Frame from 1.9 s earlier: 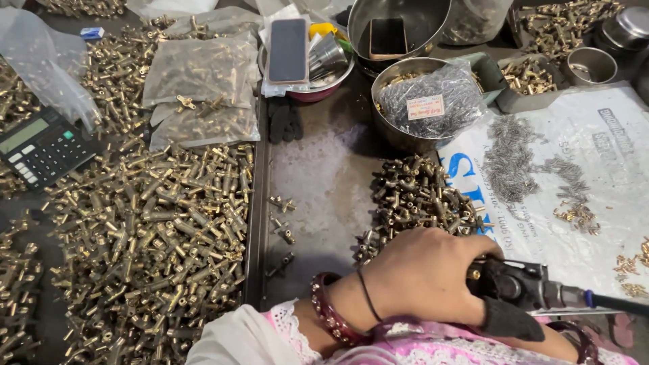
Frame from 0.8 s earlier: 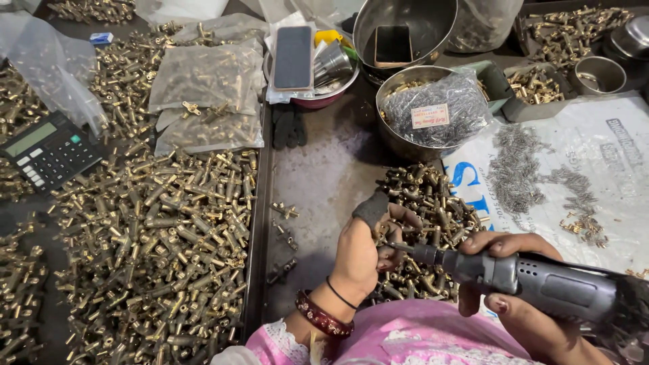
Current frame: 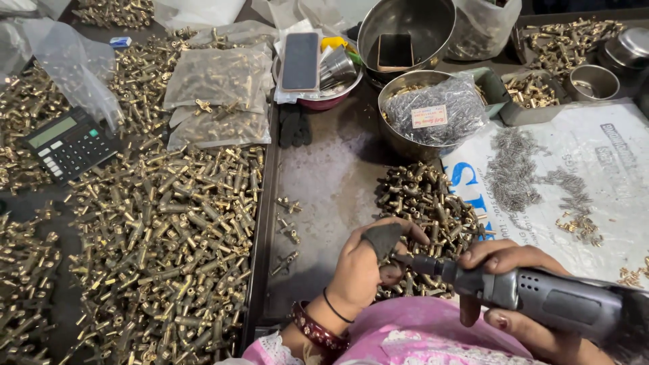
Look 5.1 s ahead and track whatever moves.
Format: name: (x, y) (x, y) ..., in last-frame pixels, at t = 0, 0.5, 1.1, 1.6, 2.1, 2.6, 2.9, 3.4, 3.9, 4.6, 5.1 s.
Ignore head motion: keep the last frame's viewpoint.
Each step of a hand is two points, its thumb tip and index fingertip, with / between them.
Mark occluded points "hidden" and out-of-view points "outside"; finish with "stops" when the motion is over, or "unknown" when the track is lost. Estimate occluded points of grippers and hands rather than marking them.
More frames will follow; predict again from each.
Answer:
gray handheld rotary grinder: (542, 297) (544, 301) (544, 316) (545, 311) (521, 307) (497, 310) (490, 298) (510, 290) (522, 302) (482, 325) (506, 338)
small brass cross fitting: hidden hidden hidden hidden hidden hidden (358, 203) (371, 255) (378, 251) (383, 255) hidden
left hand: (391, 227)/(413, 233) (382, 215)/(420, 236) (389, 236)/(414, 236) (391, 249)/(414, 240) (217, 198)/(200, 202) (376, 207)/(375, 187) (355, 220)/(354, 201) (369, 230)/(376, 228) (377, 215)/(396, 248) (384, 230)/(400, 248) (296, 219)/(299, 227)
right hand: (492, 320)/(490, 273) (497, 321)/(498, 272) (482, 329)/(489, 283) (492, 335)/(487, 288) (466, 324)/(469, 281) (471, 306)/(451, 290) (443, 308)/(441, 275) (451, 304)/(457, 262) (473, 319)/(474, 270) (488, 346)/(443, 326) (486, 346)/(462, 317)

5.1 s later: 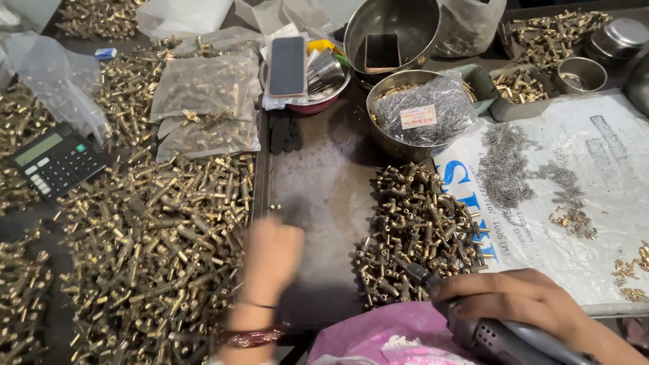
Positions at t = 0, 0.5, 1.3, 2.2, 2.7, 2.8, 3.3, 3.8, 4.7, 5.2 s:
gray handheld rotary grinder: (502, 342) (500, 309) (508, 280) (525, 311) (522, 313) (519, 312) (511, 325) (496, 302) (495, 283) (501, 286)
small brass cross fitting: hidden hidden (375, 235) (383, 248) (384, 262) hidden hidden hidden hidden hidden
small brass cross fitting: hidden hidden (357, 176) (357, 176) (357, 176) (357, 176) (357, 176) (353, 178) (372, 248) (378, 240)
left hand: (289, 229)/(293, 236) (375, 181)/(372, 167) (370, 215)/(377, 224) (384, 217)/(403, 239) (381, 233)/(396, 249) (341, 240)/(344, 251) (354, 197)/(340, 179) (346, 195)/(343, 187) (369, 224)/(384, 243) (373, 215)/(391, 239)
right hand: (483, 351)/(457, 322) (478, 306)/(462, 291) (460, 294)/(460, 252) (470, 323)/(479, 282) (466, 332)/(473, 295) (463, 326)/(471, 287) (464, 330)/(460, 298) (455, 324)/(447, 284) (448, 298)/(448, 252) (455, 301)/(455, 260)

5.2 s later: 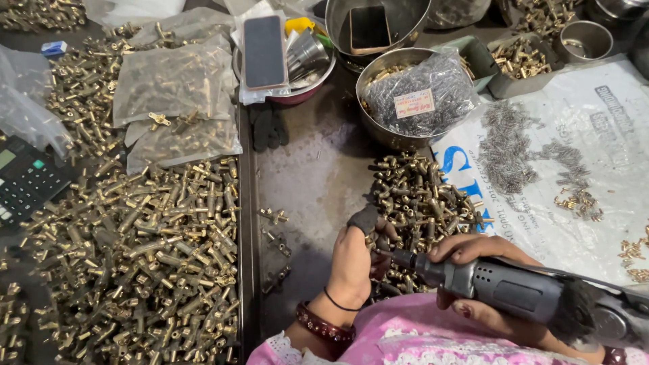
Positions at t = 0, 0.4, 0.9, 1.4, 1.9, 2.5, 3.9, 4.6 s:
gray handheld rotary grinder: (507, 287) (525, 293) (522, 315) (523, 303) (502, 302) (493, 282) (527, 304) (515, 358)
small brass cross fitting: (373, 241) (369, 248) (365, 265) (370, 267) hidden hidden hidden hidden
small brass cross fitting: hidden hidden hidden hidden hidden hidden (364, 256) (369, 270)
left hand: (366, 210)/(387, 234) (364, 212)/(385, 234) (359, 221)/(383, 237) (358, 239)/(377, 233) (256, 201)/(251, 174) (350, 187)/(351, 170) (349, 220)/(383, 249) (364, 235)/(388, 255)
right hand: (458, 303)/(457, 261) (476, 311)/(474, 264) (469, 334)/(466, 285) (475, 325)/(469, 274) (451, 309)/(451, 272) (450, 295)/(448, 258) (476, 327)/(472, 276) (467, 364)/(461, 339)

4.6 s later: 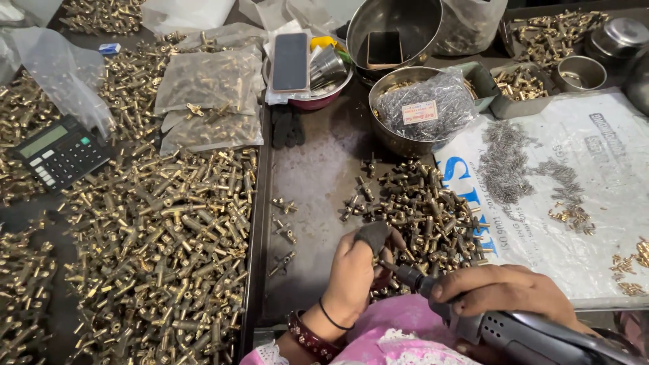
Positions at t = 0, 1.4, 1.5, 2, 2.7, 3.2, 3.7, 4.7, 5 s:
gray handheld rotary grinder: (512, 334) (510, 276) (513, 281) (523, 330) (503, 350) (515, 322) (522, 297) (539, 302) (531, 349)
small brass cross fitting: (351, 208) (382, 242) (383, 246) (381, 257) (383, 263) hidden hidden hidden hidden
small brass cross fitting: hidden (364, 209) (364, 209) (364, 209) (364, 209) (364, 209) (363, 213) (368, 260) (375, 268)
left hand: (377, 226)/(398, 246) (381, 221)/(392, 235) (381, 220)/(398, 242) (378, 222)/(398, 247) (378, 232)/(398, 252) (232, 196)/(232, 197) (360, 224)/(368, 209) (358, 226)/(390, 248) (371, 233)/(394, 252)
right hand: (468, 340)/(463, 314) (462, 290)/(465, 252) (465, 296)/(468, 257) (465, 334)/(473, 295) (499, 352)/(461, 328) (457, 326)/(473, 295) (470, 306)/(480, 271) (485, 333)/(483, 278) (493, 350)/(487, 309)

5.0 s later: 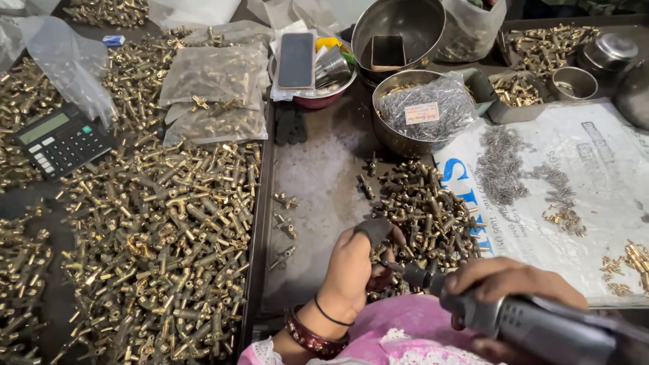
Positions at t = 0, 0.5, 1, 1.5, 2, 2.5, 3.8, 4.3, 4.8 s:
gray handheld rotary grinder: (532, 324) (492, 339) (511, 305) (515, 277) (517, 252) (531, 295) (529, 314) (521, 283) (521, 266)
small brass cross fitting: (366, 186) (366, 186) (366, 186) (354, 182) (382, 234) (385, 239) (392, 244) (390, 233) (386, 226)
left hand: (376, 221)/(397, 240) (382, 226)/(400, 246) (287, 222)/(281, 227) (368, 200)/(356, 189) (382, 215)/(387, 218) (376, 202)/(403, 238) (388, 216)/(409, 236) (384, 203)/(404, 224) (373, 205)/(392, 207)
right hand: (496, 327)/(490, 289) (502, 351)/(464, 332) (495, 309)/(476, 290) (507, 278)/(485, 266) (475, 270)/(472, 233) (481, 307)/(480, 266) (465, 319)/(479, 289) (468, 298)/(474, 260) (466, 285)/(470, 245)

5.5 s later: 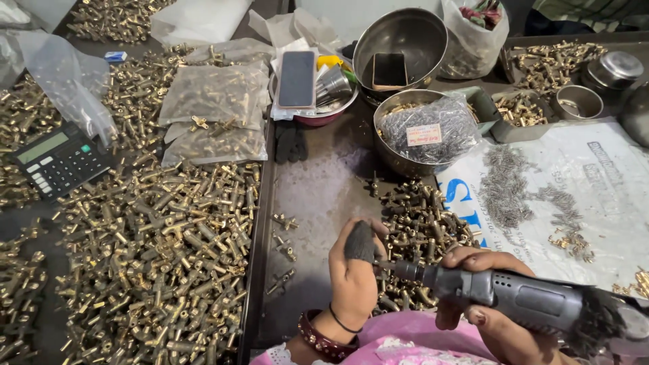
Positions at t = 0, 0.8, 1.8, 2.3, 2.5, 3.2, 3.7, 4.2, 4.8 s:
gray handheld rotary grinder: (522, 299) (497, 310) (538, 327) outside outside outside (512, 318) (523, 333) outside
small brass cross fitting: (373, 185) (354, 178) (379, 272) (385, 289) (382, 299) hidden hidden hidden hidden
small brass cross fitting: hidden hidden hidden hidden hidden hidden hidden (360, 254) (380, 289)
left hand: (358, 230)/(377, 230) (376, 197)/(366, 182) (373, 235)/(394, 263) (392, 260)/(406, 284) (395, 268)/(405, 299) (263, 213)/(261, 197) (374, 203)/(378, 195) (358, 232)/(366, 228) (378, 255)/(403, 294)
right hand: (477, 315)/(473, 264) (450, 320)/(454, 285) (484, 343)/(487, 297) outside outside outside/(484, 362) (532, 335)/(513, 319) (479, 339)/(481, 309) outside/(499, 357)

